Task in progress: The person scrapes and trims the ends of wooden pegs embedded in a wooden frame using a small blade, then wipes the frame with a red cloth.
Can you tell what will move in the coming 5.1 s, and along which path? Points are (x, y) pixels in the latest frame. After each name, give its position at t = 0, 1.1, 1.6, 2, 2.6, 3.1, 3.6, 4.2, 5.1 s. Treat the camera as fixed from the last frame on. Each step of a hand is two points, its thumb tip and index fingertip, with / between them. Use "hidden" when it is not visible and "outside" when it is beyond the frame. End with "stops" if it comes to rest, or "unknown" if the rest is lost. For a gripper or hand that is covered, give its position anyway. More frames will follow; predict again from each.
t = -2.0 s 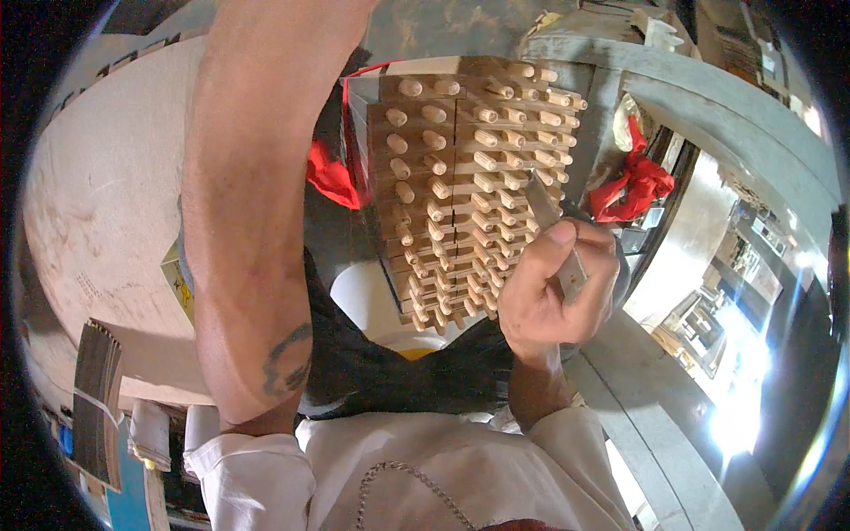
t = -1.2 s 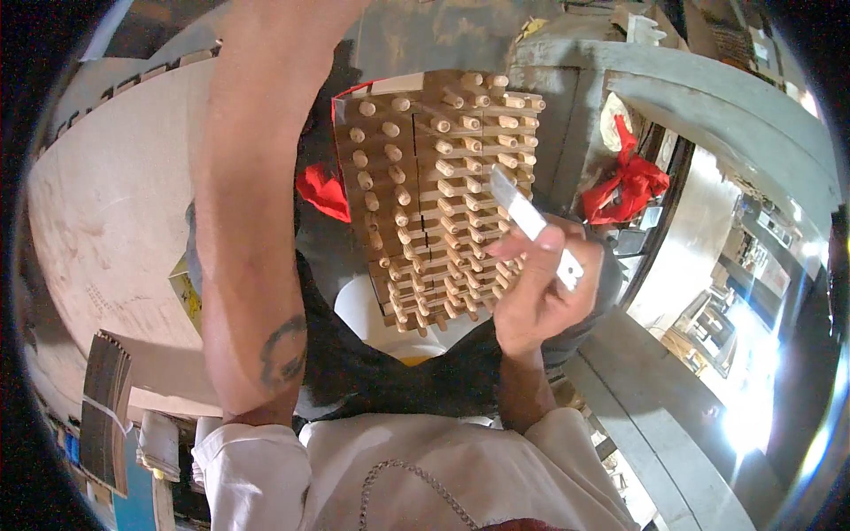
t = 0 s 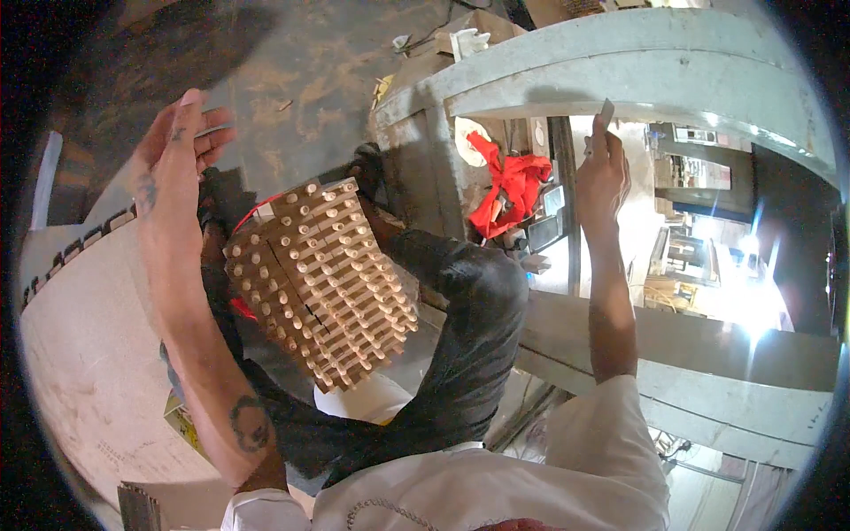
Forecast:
small flat metal blade: (602, 126) (419, 260) (426, 226) (403, 217) (413, 228) (388, 286) (377, 305) (384, 289) (630, 117)
left hand: (192, 88)/(204, 95) (216, 74)/(228, 92) (212, 77)/(210, 92) (203, 76)/(199, 93) (197, 78)/(197, 92) (208, 78)/(198, 87) (198, 85)/(199, 91) (213, 79)/(206, 85) (216, 86)/(226, 94)
right hand: (598, 153)/(597, 116) (410, 269)/(432, 254) (417, 225)/(409, 216) (398, 228)/(388, 220) (406, 227)/(401, 223) (392, 298)/(388, 272) (366, 300)/(363, 280) (381, 298)/(380, 277) (639, 124)/(632, 121)

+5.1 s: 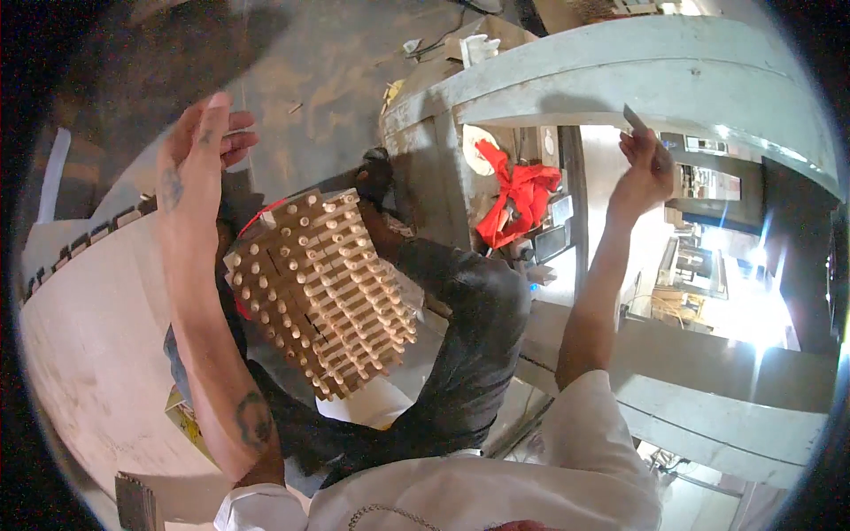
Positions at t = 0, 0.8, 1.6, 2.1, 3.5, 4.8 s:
small flat metal blade: (640, 129) (665, 141) (416, 221) (393, 233) (553, 148) (670, 141)
left hand: (220, 95)/(232, 101) (253, 91)/(260, 103) (279, 132)/(273, 128) (287, 149)/(270, 145) (271, 151)/(265, 134) (278, 148)/(266, 127)
right hand: (649, 136)/(642, 133) (661, 142)/(643, 131) (404, 232)/(399, 218) (391, 239)/(383, 228) (573, 169)/(561, 131) (676, 148)/(661, 135)

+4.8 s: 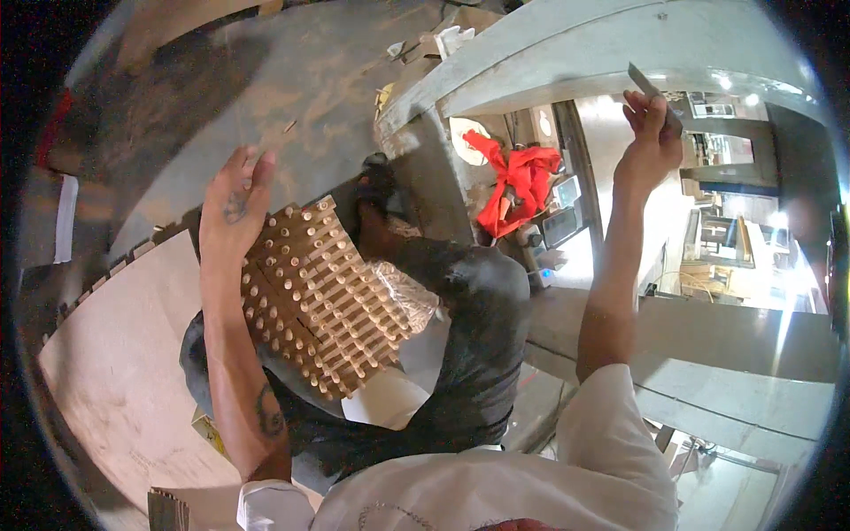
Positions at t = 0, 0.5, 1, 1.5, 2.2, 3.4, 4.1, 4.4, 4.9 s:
small flat metal blade: (655, 97) (644, 128) (631, 142) (361, 142) (386, 209) (367, 200) (355, 206) (353, 205) (359, 204)
left hand: (264, 168)/(251, 151) (249, 179)/(249, 158) (263, 163)/(254, 155) (291, 133)/(307, 140) (163, 153)/(178, 198) (238, 129)/(228, 174) (232, 128)/(225, 171) (230, 128)/(223, 177) (222, 133)/(218, 175)
right hand: (661, 102)/(645, 92) (639, 127)/(645, 117) (622, 135)/(623, 128) (381, 131)/(364, 145) (380, 214)/(367, 207) (363, 206)/(359, 193) (341, 209)/(347, 198) (338, 218)/(354, 208) (350, 211)/(360, 203)

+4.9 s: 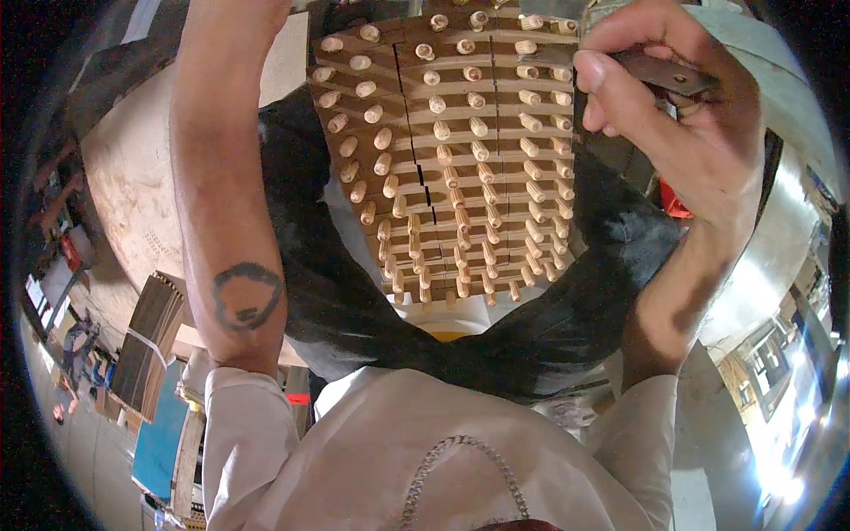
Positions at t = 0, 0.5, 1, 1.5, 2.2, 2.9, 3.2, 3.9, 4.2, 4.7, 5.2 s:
small flat metal blade: (627, 68) (579, 45) (573, 37) (572, 38) (589, 43) hidden hidden outside outside outside (693, 18)
right hand: (609, 65)/(624, 68) (582, 45)/(589, 42) (598, 32)/(596, 26) (586, 34)/(590, 30) (575, 34)/(587, 35) unknown

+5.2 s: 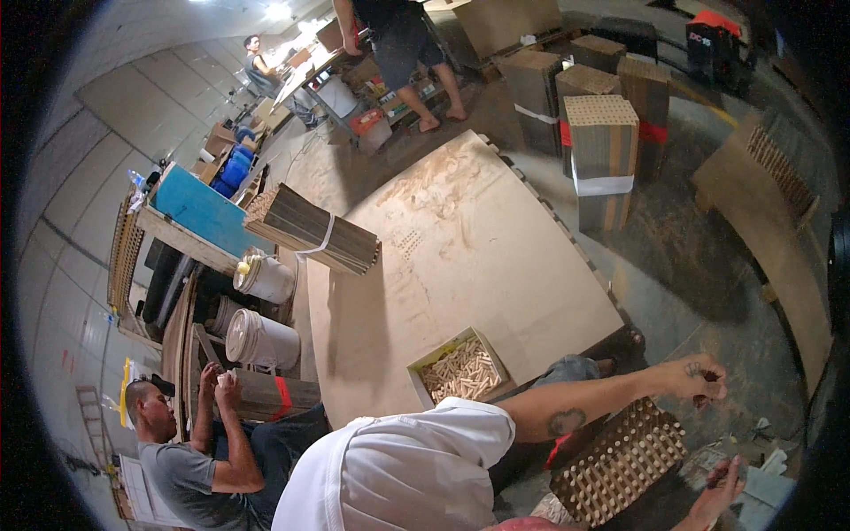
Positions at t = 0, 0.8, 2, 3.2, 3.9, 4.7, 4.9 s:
small flat metal blade: (734, 467) hidden (705, 461) (702, 464) (705, 464) (708, 459) (725, 467)
left hand: (728, 389)/(704, 402) (699, 373)/(704, 375) (721, 332)/(706, 355) (726, 334)/(711, 357) stops
right hand: (735, 464)/(734, 457) (729, 463)/(731, 454) (713, 455)/(711, 457) (703, 457)/(701, 460) (707, 459)/(704, 459) (708, 447)/(705, 449) (731, 457)/(719, 457)

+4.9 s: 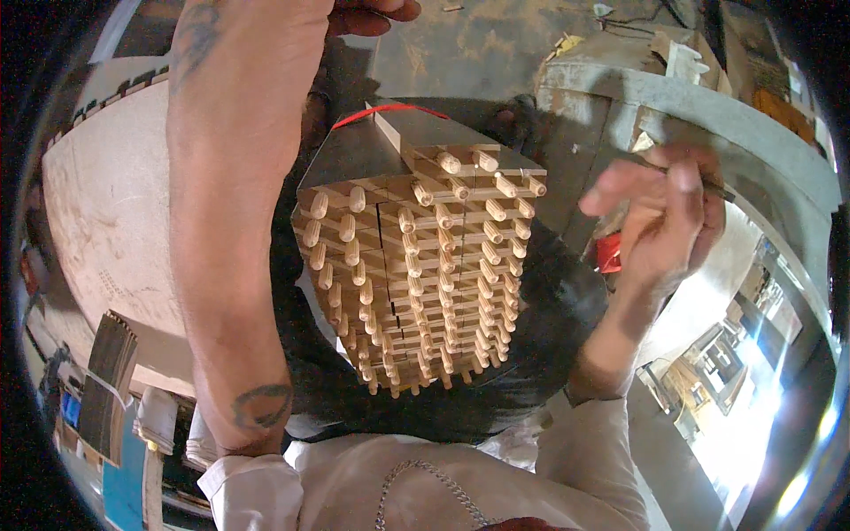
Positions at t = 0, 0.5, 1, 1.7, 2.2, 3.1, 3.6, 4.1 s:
small flat metal blade: (675, 174) (662, 165) (736, 201) (671, 243) (687, 241) (609, 131) (586, 96) (596, 100)
left hand: outside outside outside outside outside (582, 124)/(549, 108) (527, 101)/(506, 83) (563, 115)/(504, 84)
right hand: (678, 152)/(636, 142) (650, 146)/(627, 143) (739, 201)/(724, 188) (661, 234)/(660, 230) (687, 233)/(680, 239) (611, 124)/(589, 122) (608, 85)/(586, 96) (617, 85)/(593, 114)

